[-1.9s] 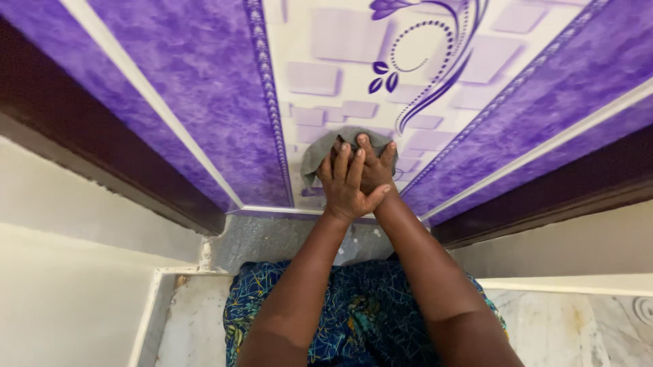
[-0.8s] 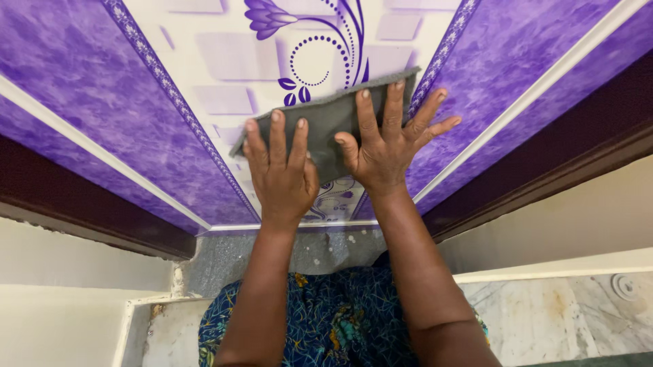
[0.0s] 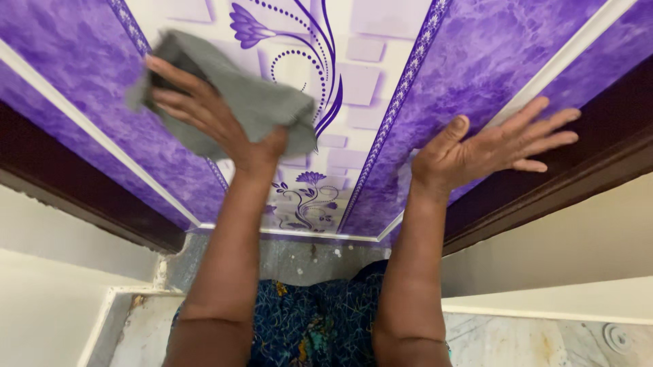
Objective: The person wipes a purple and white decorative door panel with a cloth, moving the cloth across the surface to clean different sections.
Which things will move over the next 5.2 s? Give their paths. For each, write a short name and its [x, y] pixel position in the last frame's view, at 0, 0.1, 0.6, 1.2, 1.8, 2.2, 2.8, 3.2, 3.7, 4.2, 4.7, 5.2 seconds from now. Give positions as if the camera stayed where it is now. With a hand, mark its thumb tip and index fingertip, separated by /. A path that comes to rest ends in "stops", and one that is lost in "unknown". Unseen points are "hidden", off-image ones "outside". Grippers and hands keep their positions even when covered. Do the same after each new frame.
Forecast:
grey cleaning cloth: [230, 102] [211, 89] [351, 88] [443, 113] [307, 180] [221, 173] [176, 168] [282, 181] [277, 170] [138, 155] [187, 104] [394, 76]
left hand: [303, 117]/[180, 80] [286, 91]/[158, 82] [428, 120]/[393, 48] [478, 137]/[497, 106] [349, 196]/[347, 170] [243, 159]/[226, 147] [201, 145]/[139, 154] [321, 182]/[296, 155] [321, 181]/[316, 153] [149, 134]/[88, 142] [249, 82]/[144, 59] [420, 79]/[449, 54]
right hand: [472, 119]/[539, 106] [462, 125]/[532, 105] [500, 122]/[549, 100] [487, 153]/[530, 106] [477, 146]/[523, 112] [478, 141]/[522, 117] [479, 135]/[519, 121] [480, 132]/[527, 117] [477, 133]/[523, 116] [482, 133]/[528, 119] [474, 134]/[522, 117] [482, 127]/[528, 107]

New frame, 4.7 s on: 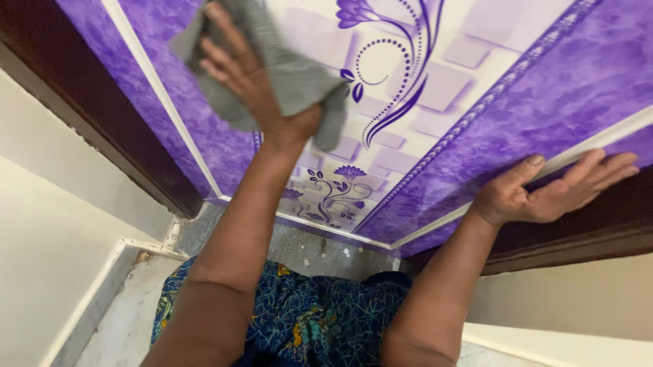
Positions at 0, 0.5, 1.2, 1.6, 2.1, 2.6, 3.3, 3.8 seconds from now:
grey cleaning cloth: [267, 73] [485, 84] [499, 119] [477, 125] [463, 134] [477, 137] [473, 151] [397, 143]
left hand: [331, 62]/[239, 20] [507, 92]/[561, 71] [544, 131]/[600, 98] [512, 152]/[542, 126] [491, 154]/[528, 133] [494, 162]/[533, 143] [488, 176]/[524, 156] [412, 170]/[450, 148]
right hand: [545, 159]/[604, 151] [559, 154]/[616, 143] [510, 174]/[591, 148] [514, 148]/[579, 146] [512, 148]/[576, 148] [515, 156]/[583, 158] [534, 161]/[588, 160] [519, 171]/[581, 163]

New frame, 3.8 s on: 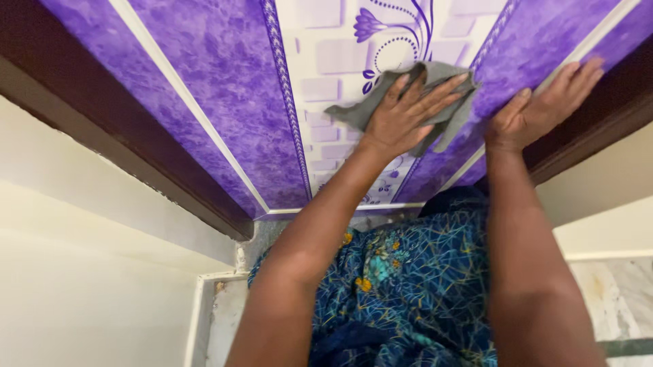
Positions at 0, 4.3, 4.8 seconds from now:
left hand: [433, 122]/[460, 90] [354, 182]/[334, 161] [352, 181]/[332, 161]

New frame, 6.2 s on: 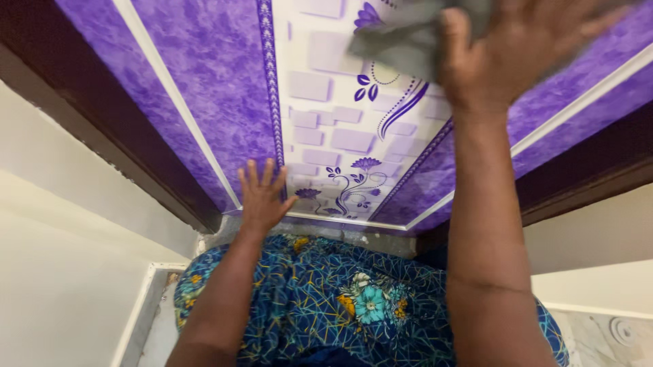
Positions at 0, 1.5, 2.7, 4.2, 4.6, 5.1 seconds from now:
grey cleaning cloth: [449, 36] [391, 216] hidden [343, 154] [438, 94] [347, 207]
left hand: [296, 199]/[285, 166] [306, 192]/[271, 168] [301, 196]/[263, 170] [304, 197]/[267, 171] stops
right hand: [432, 23]/outside [393, 198]/[424, 211] unknown

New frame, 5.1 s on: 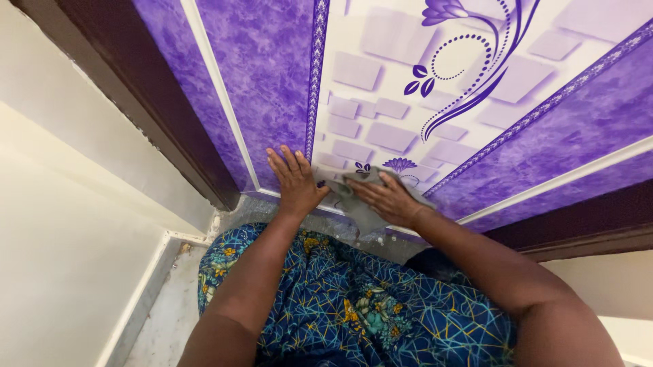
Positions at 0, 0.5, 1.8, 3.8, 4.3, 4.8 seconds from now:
grey cleaning cloth: [372, 199] [471, 88] outside hidden hidden outside
left hand: [332, 183]/[298, 151] [334, 184]/[299, 150] [339, 186]/[291, 149] [345, 182]/[295, 150] stops
right hand: [373, 203]/[349, 187] [423, 110]/[458, 60] [414, 7]/outside unknown

